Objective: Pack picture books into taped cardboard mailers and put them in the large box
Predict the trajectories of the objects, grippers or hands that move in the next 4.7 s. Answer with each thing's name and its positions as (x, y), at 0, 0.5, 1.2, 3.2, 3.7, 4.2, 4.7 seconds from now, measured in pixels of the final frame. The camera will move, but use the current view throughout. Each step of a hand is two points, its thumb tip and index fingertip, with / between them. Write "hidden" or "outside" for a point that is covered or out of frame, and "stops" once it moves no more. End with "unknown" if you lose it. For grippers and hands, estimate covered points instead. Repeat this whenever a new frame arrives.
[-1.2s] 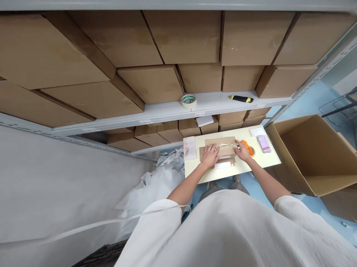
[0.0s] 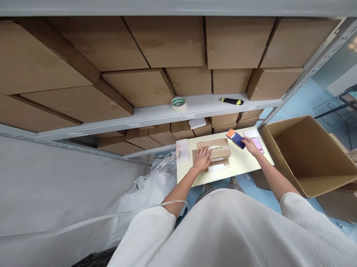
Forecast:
orange and blue tape dispenser: (236, 139) (214, 145) (218, 144) (210, 146) (211, 145) (212, 146) (233, 143)
left hand: (211, 158)/(213, 150) (210, 158)/(211, 150) (205, 148)/(207, 145) (193, 153)/(189, 149) (198, 153)/(197, 150) (208, 159)/(205, 142) (207, 158)/(204, 142)
right hand: (241, 141)/(240, 142) (222, 142)/(221, 143) (225, 149)/(227, 141) (221, 148)/(214, 137) (221, 148)/(215, 139) (223, 150)/(219, 144) (242, 146)/(239, 141)

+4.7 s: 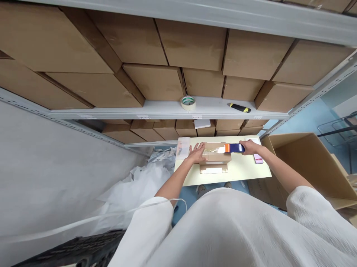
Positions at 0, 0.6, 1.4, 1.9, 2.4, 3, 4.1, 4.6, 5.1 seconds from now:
orange and blue tape dispenser: (235, 148) (248, 148) (238, 148) (245, 152) (242, 154) (245, 156) stops
left hand: (207, 160)/(206, 143) (206, 159)/(205, 143) (207, 160)/(206, 143) (207, 160)/(206, 143) (207, 161)/(206, 143) (214, 151)/(206, 142) (205, 161)/(203, 156) (204, 146)/(200, 143) (198, 149)/(196, 149)
right hand: (243, 153)/(241, 148) (255, 153)/(252, 149) (243, 154)/(239, 149) (246, 150)/(247, 153) (243, 160)/(242, 156) (221, 150)/(228, 143) (229, 160)/(231, 158) (232, 149)/(234, 144) (235, 148)/(232, 149)

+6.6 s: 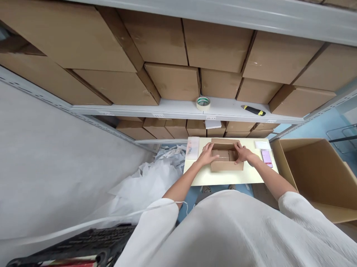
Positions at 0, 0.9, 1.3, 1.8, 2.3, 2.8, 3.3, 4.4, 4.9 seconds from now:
plastic-wrapped picture book: (192, 148) (193, 147) (194, 146) (194, 146) (199, 141) (206, 134) (225, 156) stops
left hand: (217, 156)/(214, 143) (192, 152)/(188, 147) stops
right hand: (236, 164)/(233, 143) (237, 165)/(233, 143) (237, 165)/(234, 143) (236, 165)/(233, 143) (236, 165)/(233, 143) (236, 164)/(234, 143) (235, 163)/(236, 141) (241, 152)/(241, 148) (240, 150)/(239, 143)

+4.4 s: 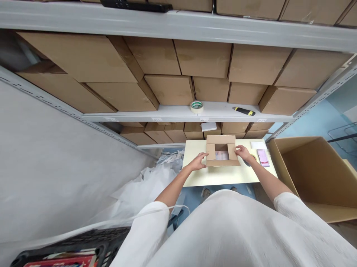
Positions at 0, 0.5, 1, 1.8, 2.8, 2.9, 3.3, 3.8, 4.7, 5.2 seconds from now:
orange and blue tape dispenser: (251, 159) (251, 159) (251, 159) (247, 155) (246, 142) (241, 140) (229, 144) (229, 144) (231, 145) (227, 146)
left hand: (205, 167)/(209, 154) (210, 166)/(209, 155) (209, 153)/(204, 146) (218, 160)/(219, 152) (218, 160)/(219, 152) (218, 160)/(219, 152) (216, 160)/(218, 152) (216, 160)/(218, 152) (222, 146)/(218, 142) (215, 147)/(211, 142)
right hand: (235, 152)/(235, 148) (235, 150)/(233, 143) (234, 148)/(233, 148) (247, 160)/(248, 157) (250, 144)/(248, 145) (246, 142)/(244, 143) (235, 144)/(234, 142) (235, 152)/(238, 145) (236, 152)/(236, 144) (235, 154)/(231, 147)

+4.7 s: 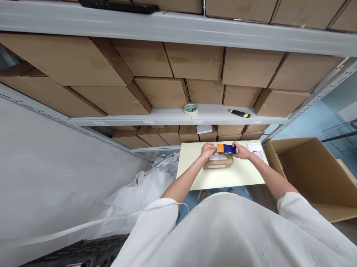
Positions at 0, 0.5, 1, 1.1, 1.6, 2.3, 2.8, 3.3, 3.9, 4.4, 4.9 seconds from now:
orange and blue tape dispenser: (226, 149) (223, 151) (222, 150) (221, 150) (217, 151) (217, 151) (220, 151) (243, 154) (247, 154) (239, 153) (243, 154)
left hand: (218, 150)/(213, 146) (210, 151)/(207, 145) (197, 152)/(192, 147) (196, 153)/(191, 148) (197, 156)/(193, 152) (200, 156)/(201, 149) (206, 160)/(206, 149) stops
right hand: (232, 155)/(232, 147) (231, 157)/(227, 150) (231, 157)/(228, 151) (231, 157)/(228, 151) (225, 155)/(222, 149) (224, 155)/(221, 149) (230, 155)/(227, 151) (252, 158)/(250, 153) (257, 158)/(252, 154) (244, 157)/(241, 152) (246, 162)/(246, 156)

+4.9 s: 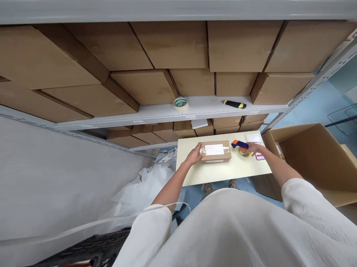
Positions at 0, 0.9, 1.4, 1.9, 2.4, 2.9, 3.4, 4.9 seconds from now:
orange and blue tape dispenser: (241, 147) (211, 108) (208, 105) stops
left hand: (204, 156)/(201, 143) (204, 156)/(201, 142) (204, 156)/(201, 143) (203, 156)/(203, 143) (210, 161)/(210, 149) (213, 157)/(213, 148) (244, 152)/(246, 146) (248, 143)/(248, 140)
right hand: (244, 155)/(244, 149) (218, 114)/(216, 111) (214, 109)/(212, 103) (218, 121)/(215, 113) (211, 160)/(212, 149) (222, 159)/(223, 148) (251, 151)/(250, 146) (252, 135)/(251, 136)

